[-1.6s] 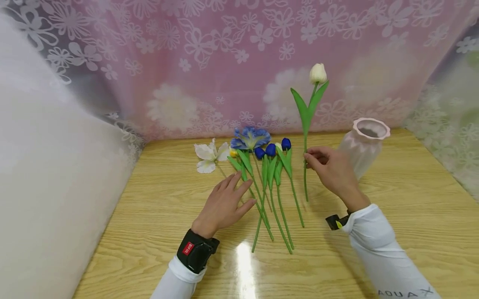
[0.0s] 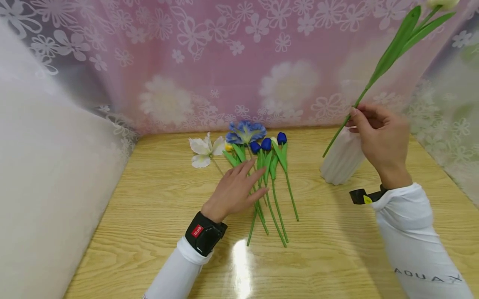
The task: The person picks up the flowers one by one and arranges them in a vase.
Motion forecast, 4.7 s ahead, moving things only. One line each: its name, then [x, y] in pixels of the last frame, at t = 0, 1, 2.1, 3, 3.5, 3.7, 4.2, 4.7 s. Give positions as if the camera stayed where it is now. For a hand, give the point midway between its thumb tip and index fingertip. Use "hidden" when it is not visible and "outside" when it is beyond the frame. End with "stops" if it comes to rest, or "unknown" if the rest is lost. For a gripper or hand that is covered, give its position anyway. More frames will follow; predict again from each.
white tulip: [376, 76] [455, 57] [440, 72] [419, 87] [414, 91] [407, 95] [377, 122] [377, 122]
left hand: [269, 179] [289, 175] [298, 179] [290, 182] [286, 183] [285, 183] [282, 183] [275, 182]
right hand: [354, 110] [416, 82] [402, 103] [385, 115] [380, 118] [379, 117] [373, 120] [342, 135]

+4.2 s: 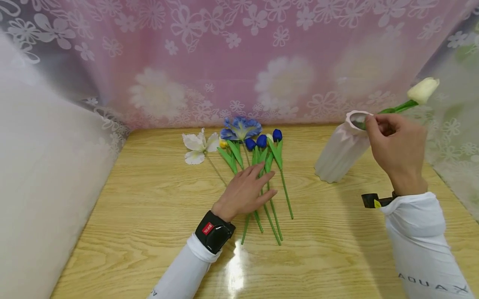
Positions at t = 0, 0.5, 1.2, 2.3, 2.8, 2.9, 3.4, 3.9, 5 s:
blue tulip: [281, 169] [281, 169] [281, 169] [281, 169] [281, 169] [281, 169] [281, 169] [280, 170] [291, 145]
left hand: [278, 182] [272, 180] [261, 179] [245, 178] unknown
right hand: [372, 119] [341, 133] [307, 154] [288, 170] [286, 175] [286, 175] [286, 176] [288, 183] [294, 161]

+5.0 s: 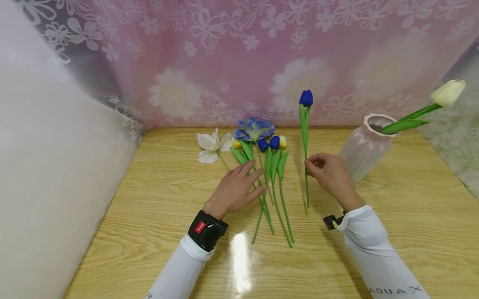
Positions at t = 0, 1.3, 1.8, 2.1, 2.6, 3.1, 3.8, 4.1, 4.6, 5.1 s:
blue tulip: [305, 146] [367, 100] [415, 75] [452, 55] [449, 58] [428, 70] [378, 112] stops
left hand: [268, 179] [297, 170] [306, 170] [308, 171] [305, 174] [306, 176] unknown
right hand: [308, 163] [356, 130] [395, 100] [428, 78] [426, 80] [412, 93] [414, 95] [399, 101] [364, 118] [326, 144]

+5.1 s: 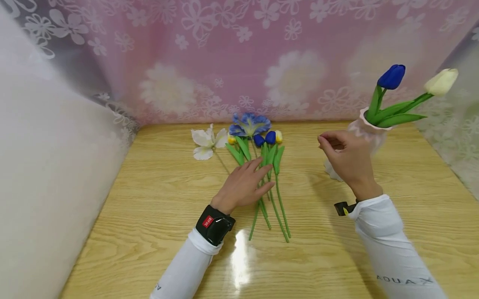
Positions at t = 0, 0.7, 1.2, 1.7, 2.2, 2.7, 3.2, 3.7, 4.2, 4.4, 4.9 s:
pale yellow tulip: [276, 176] [276, 176] [276, 176] [276, 176] [276, 176] [276, 176] [284, 175] [292, 168] [303, 154] [311, 145] [348, 113]
left hand: [275, 175] [268, 177] [263, 178] [262, 179] [260, 179] [259, 180] [261, 180] [264, 180] [269, 180] [272, 179] [281, 175]
right hand: [322, 138] [292, 161] [286, 172] [279, 180] [280, 186] [280, 186] [286, 180] [295, 174] [304, 164] [311, 158] [339, 138]

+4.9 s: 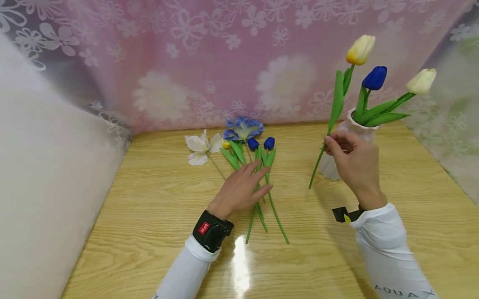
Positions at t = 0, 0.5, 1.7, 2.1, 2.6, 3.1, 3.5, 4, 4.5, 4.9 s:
pale yellow tulip: [335, 115] [378, 93] [459, 71] [426, 76] [391, 91] [380, 95] [385, 98] [385, 106] [388, 105] [374, 114]
left hand: [274, 176] [283, 172] [304, 169] [302, 171] [297, 173] [292, 175] [289, 175] [285, 178] [283, 179] [279, 180]
right hand: [328, 139] [360, 117] [423, 89] [395, 100] [376, 110] [370, 114] [367, 118] [372, 119] [376, 120] [358, 127]

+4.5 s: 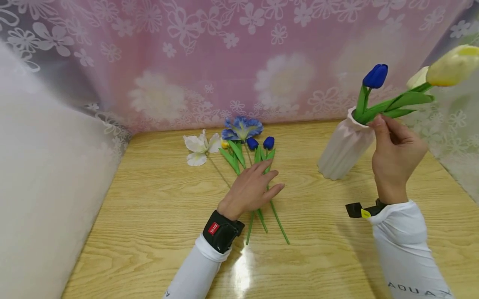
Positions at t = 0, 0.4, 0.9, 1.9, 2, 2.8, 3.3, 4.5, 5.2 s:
pale yellow tulip: [389, 104] [374, 113] stops
blue tulip: [267, 166] [267, 166] [267, 166] [267, 166] [267, 166] [267, 166] [252, 187] [288, 152] [320, 123]
left hand: [283, 179] [279, 180] [268, 179] [248, 180] [244, 180] [226, 183] [225, 184] [249, 180] [268, 177]
right hand: [377, 119] [358, 126] [317, 143] [277, 170] [274, 173] [268, 188] [269, 189] [297, 159] [321, 148]

